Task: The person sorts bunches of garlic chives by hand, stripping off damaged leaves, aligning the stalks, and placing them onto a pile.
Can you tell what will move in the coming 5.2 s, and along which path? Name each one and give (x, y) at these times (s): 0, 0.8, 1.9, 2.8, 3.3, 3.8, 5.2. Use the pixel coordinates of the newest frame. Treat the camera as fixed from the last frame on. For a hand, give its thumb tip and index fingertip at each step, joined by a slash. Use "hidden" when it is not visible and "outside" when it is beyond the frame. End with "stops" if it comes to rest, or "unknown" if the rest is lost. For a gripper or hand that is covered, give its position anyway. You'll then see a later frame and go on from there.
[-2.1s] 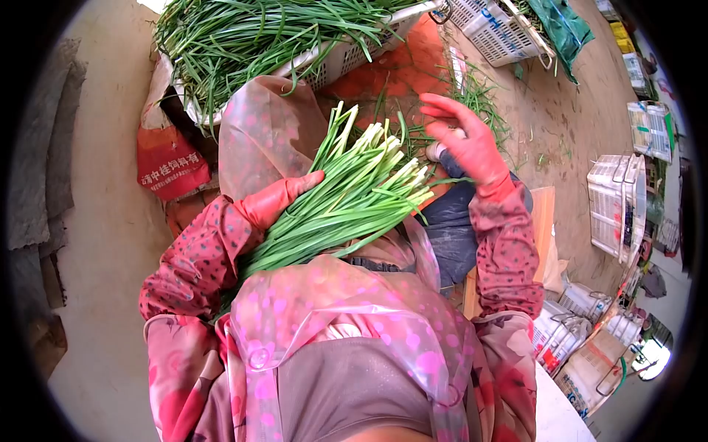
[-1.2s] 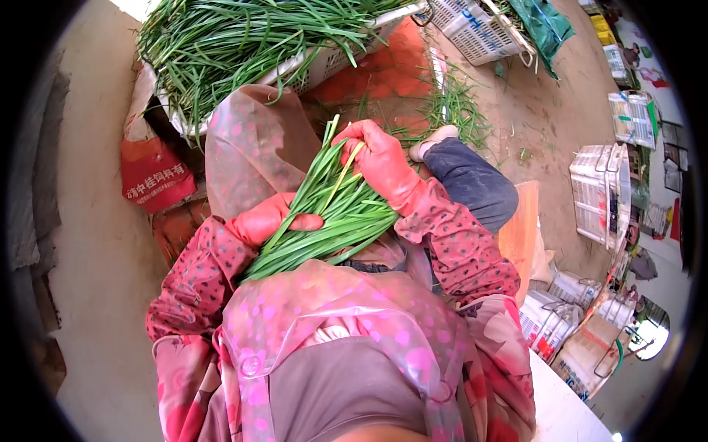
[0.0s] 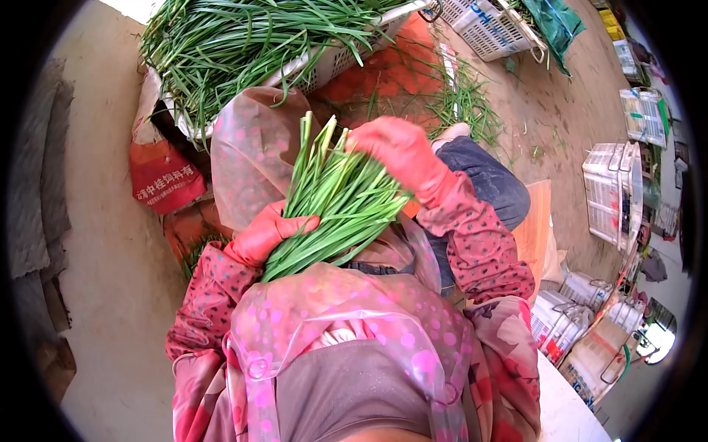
bunch of garlic chives: (330, 210) (316, 216) (319, 210) (314, 213) (321, 210) (332, 211) (343, 223)
left hand: (316, 221)/(325, 206) (275, 193)/(313, 195) (292, 221)/(303, 223) (297, 220)/(310, 206) (309, 222)/(318, 203) (320, 233)/(330, 213) (327, 229)/(337, 219)
right hand: (353, 159)/(352, 148) (329, 181)/(327, 169) (439, 108)/(442, 109) (339, 172)/(341, 140) (345, 166)/(341, 153) (444, 101)/(447, 104) (363, 170)/(343, 162)

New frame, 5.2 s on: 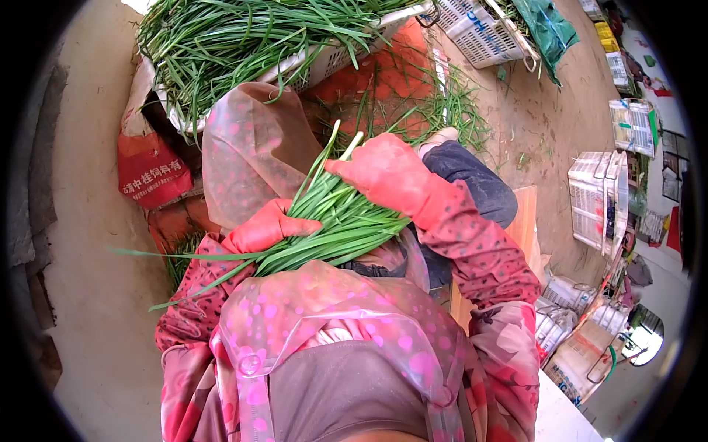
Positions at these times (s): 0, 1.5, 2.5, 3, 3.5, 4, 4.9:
bunch of garlic chives: (335, 221) (317, 211) (290, 204) (297, 206) (295, 203) (301, 205) (307, 211)
left hand: (320, 227)/(329, 218) (289, 210)/(302, 217) (258, 205)/(274, 200) (261, 216)/(282, 209) (263, 217)/(277, 213) (274, 218)/(288, 215) (279, 209)/(296, 218)
right hand: (357, 169)/(337, 160) (442, 115)/(435, 119) (349, 193)/(340, 172) (424, 173)/(411, 165) (414, 159)/(404, 162) (423, 150)/(416, 146) (330, 163)/(330, 148)

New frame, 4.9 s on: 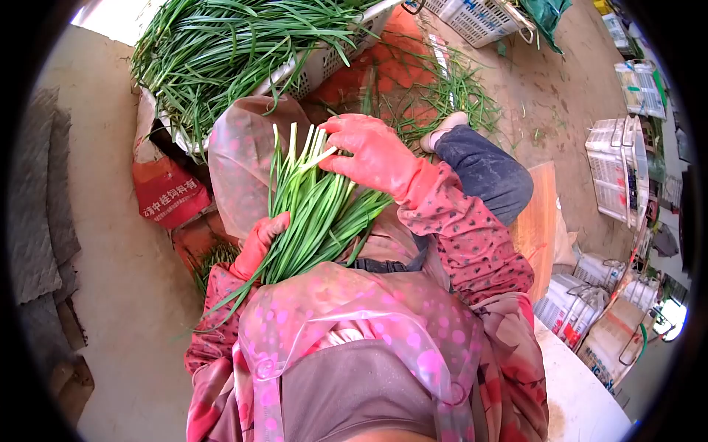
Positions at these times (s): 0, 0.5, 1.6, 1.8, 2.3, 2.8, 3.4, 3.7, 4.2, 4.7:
long green chive leaf: hidden hidden hidden hidden hidden hidden (364, 235) (388, 237) (429, 240) (487, 197)
left hand: (286, 216)/(305, 223) (290, 219)/(311, 210) (287, 223)/(308, 216) (281, 220)/(304, 215) (299, 232)/(318, 215) (292, 226)/(312, 214) (296, 228)/(316, 214) (300, 233)/(318, 216) (299, 228)/(316, 215) (300, 226)/(317, 219)
right hand: (328, 165)/(327, 151) (381, 186)/(378, 183) (419, 120)/(413, 129) (464, 125)/(462, 116) (351, 160)/(357, 162) (504, 139)/(495, 136) (378, 196)/(384, 206) (445, 128)/(438, 132) (472, 133)/(446, 120) (606, 51)/(592, 13)

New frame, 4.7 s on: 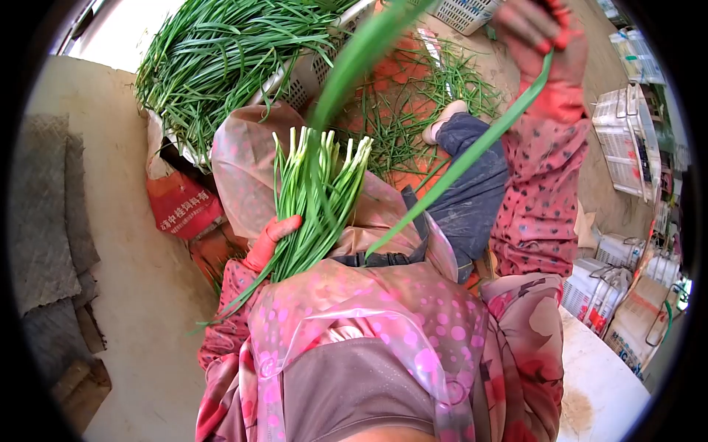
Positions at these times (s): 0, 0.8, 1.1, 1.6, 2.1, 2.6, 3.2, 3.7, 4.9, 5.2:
long green chive leaf: (465, 164) (436, 270) (445, 280) (435, 280) hidden hidden hidden hidden hidden hidden
left hand: (296, 218)/(315, 213) (303, 228)/(315, 215) (301, 224)/(315, 213) (306, 227)/(317, 211) (295, 225)/(313, 210) (289, 227)/(309, 213) (294, 221)/(316, 208) (296, 222)/(317, 211) (311, 229)/(321, 211) (310, 225)/(318, 210)
right hand: outside (323, 117)/(312, 124) (330, 158)/(342, 169) (338, 164)/(340, 164) (420, 112)/(415, 99) (486, 74)/(483, 68) (356, 149)/(353, 142) (363, 175)/(356, 168) (336, 167)/(344, 167) (333, 167)/(338, 168)

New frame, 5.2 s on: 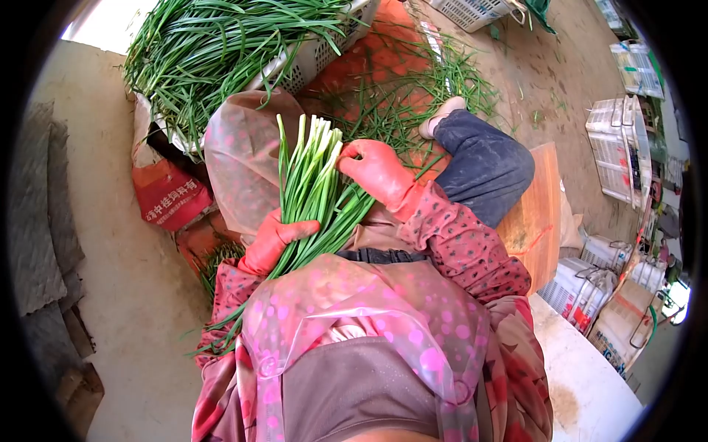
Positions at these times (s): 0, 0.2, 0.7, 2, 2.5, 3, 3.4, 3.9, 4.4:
bunch of garlic chives: (316, 206) (318, 206) (312, 201) (327, 201) (326, 199) (327, 198) (327, 197) (330, 198) (342, 188)
left hand: (314, 223)/(320, 207) (315, 224)/(323, 209) (293, 219)/(313, 201) (312, 222)/(332, 201) (308, 219)/(330, 200) (314, 214)/(334, 198) (312, 221)/(330, 200) (318, 222)/(334, 203) (338, 205)/(347, 192)
right hand: (338, 162)/(342, 161) (350, 164)/(355, 166) (435, 121)/(438, 100) (370, 140)/(366, 143) (415, 136)/(400, 118) (361, 147)/(358, 128) (422, 91)/(409, 95) (417, 98)/(406, 95) (375, 102)/(353, 77)

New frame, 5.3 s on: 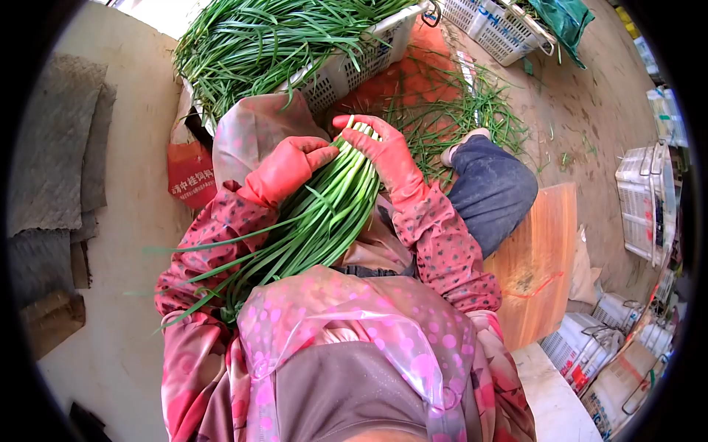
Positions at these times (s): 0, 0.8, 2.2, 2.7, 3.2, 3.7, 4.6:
bunch of garlic chives: (323, 215) (298, 228) (276, 89) (343, 134) (336, 127) (321, 69) (271, 82)
left hand: (333, 152)/(334, 156) (320, 178)/(325, 166) (277, 107)/(343, 122) (338, 186)/(363, 196) (317, 211)/(338, 197) (331, 187)/(339, 157) (289, 135)/(311, 133)
right hand: (344, 136)/(344, 121) (334, 145)/(326, 134) (287, 125)/(284, 114) (286, 262)/(281, 257) (344, 144)/(364, 144) (338, 129)/(344, 127) (288, 122)/(301, 118)

